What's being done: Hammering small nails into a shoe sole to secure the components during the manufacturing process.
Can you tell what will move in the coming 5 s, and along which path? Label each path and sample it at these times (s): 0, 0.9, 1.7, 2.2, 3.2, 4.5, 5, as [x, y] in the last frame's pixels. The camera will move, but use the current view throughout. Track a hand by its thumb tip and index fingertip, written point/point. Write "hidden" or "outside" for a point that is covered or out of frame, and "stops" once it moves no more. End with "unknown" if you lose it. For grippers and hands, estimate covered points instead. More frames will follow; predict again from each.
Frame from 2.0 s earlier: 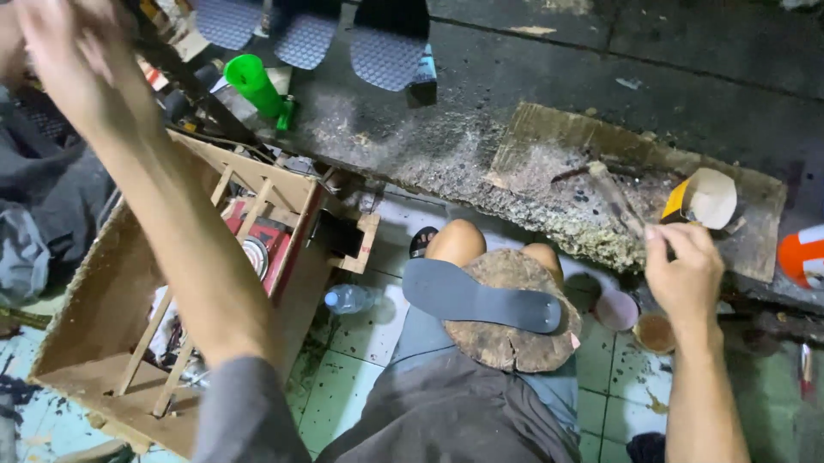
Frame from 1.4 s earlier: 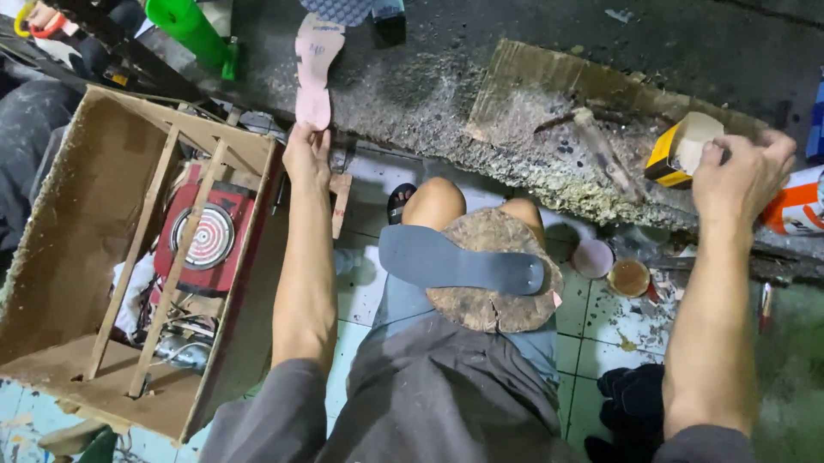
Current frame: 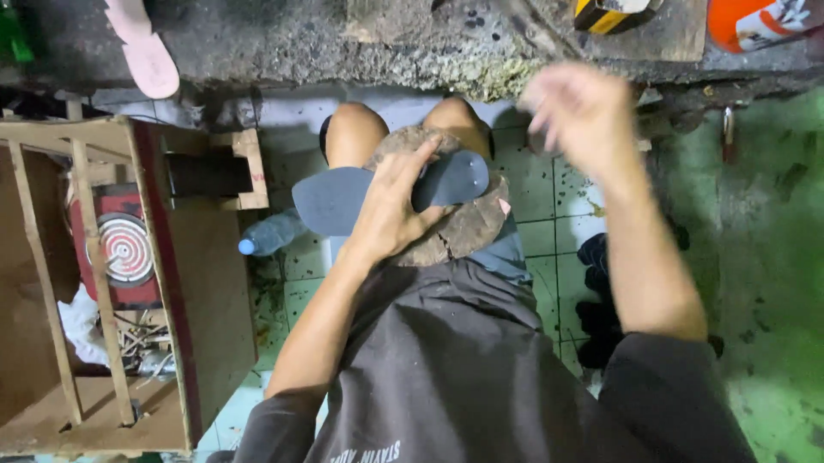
wooden-handled hammer: [538, 26] [538, 26] [518, 137] [614, 270] outside [500, 26] [500, 26]
left hand: [442, 211]/[436, 140] [444, 212]/[440, 148] [437, 216]/[435, 159] [441, 216]/[433, 161] [451, 210]/[457, 192] [432, 177]/[438, 164] [442, 196]/[441, 176]
right hand: [543, 88]/[532, 82] [458, 192]/[459, 198] [521, 163]/[524, 159] [541, 268]/[525, 242] [505, 18]/[529, 39] [451, 169]/[437, 163] [450, 170]/[447, 168]

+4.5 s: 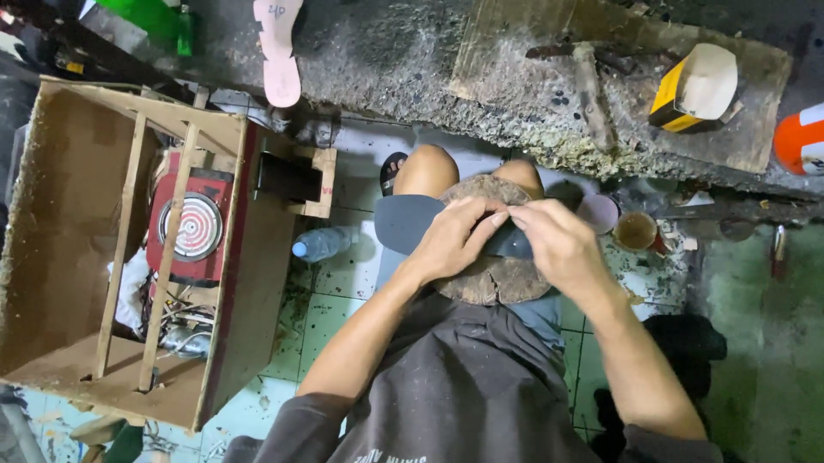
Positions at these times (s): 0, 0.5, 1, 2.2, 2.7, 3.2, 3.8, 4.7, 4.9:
grey-blue shoe sole: [453, 231] [455, 227] [452, 229] [456, 222] [459, 225] [455, 229] [457, 232] [588, 285] [650, 350]
wooden-handled hammer: [591, 93] [591, 93] [591, 93] [679, 358] [545, 241] [584, 181] [607, 98] stops
left hand: [503, 220]/[509, 210] [508, 238]/[511, 221] [499, 262]/[503, 209] [498, 257]/[499, 197] [501, 258]/[501, 198] [504, 261]/[507, 195] [499, 258]/[509, 198] [608, 365]/[699, 379] [663, 398]/[751, 387]
right hand: [520, 216]/[508, 209] [520, 217]/[518, 215] [529, 226]/[521, 222] [615, 347]/[601, 322] [550, 284]/[558, 266] [580, 205]/[600, 226] [494, 254]/[508, 213] [648, 347]/[611, 343] [692, 426]/[659, 373]

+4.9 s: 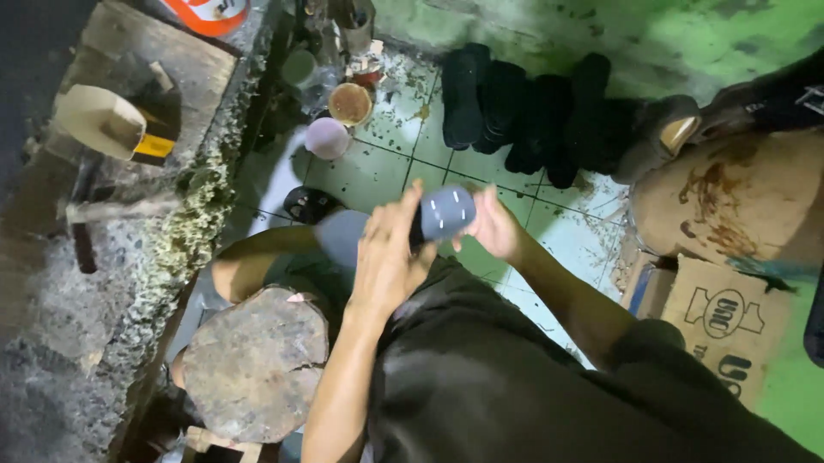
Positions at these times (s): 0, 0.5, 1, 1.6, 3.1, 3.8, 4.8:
grey-blue shoe sole: [397, 226] [474, 129] [461, 101] hidden hidden hidden hidden
dark shoe sole: hidden hidden hidden hidden [248, 403] [237, 400] [228, 410]
left hand: [433, 244]/[414, 185] [432, 219]/[401, 195] [402, 295]/[391, 273] outside [271, 394]/[207, 378] [265, 396]/[181, 384] [273, 382]/[209, 365]
right hand: [478, 201]/[434, 204] [475, 158]/[506, 153] [471, 176]/[470, 174] [385, 216]/[394, 217] [275, 351]/[239, 312] [257, 341]/[264, 329] [109, 123]/[127, 113]

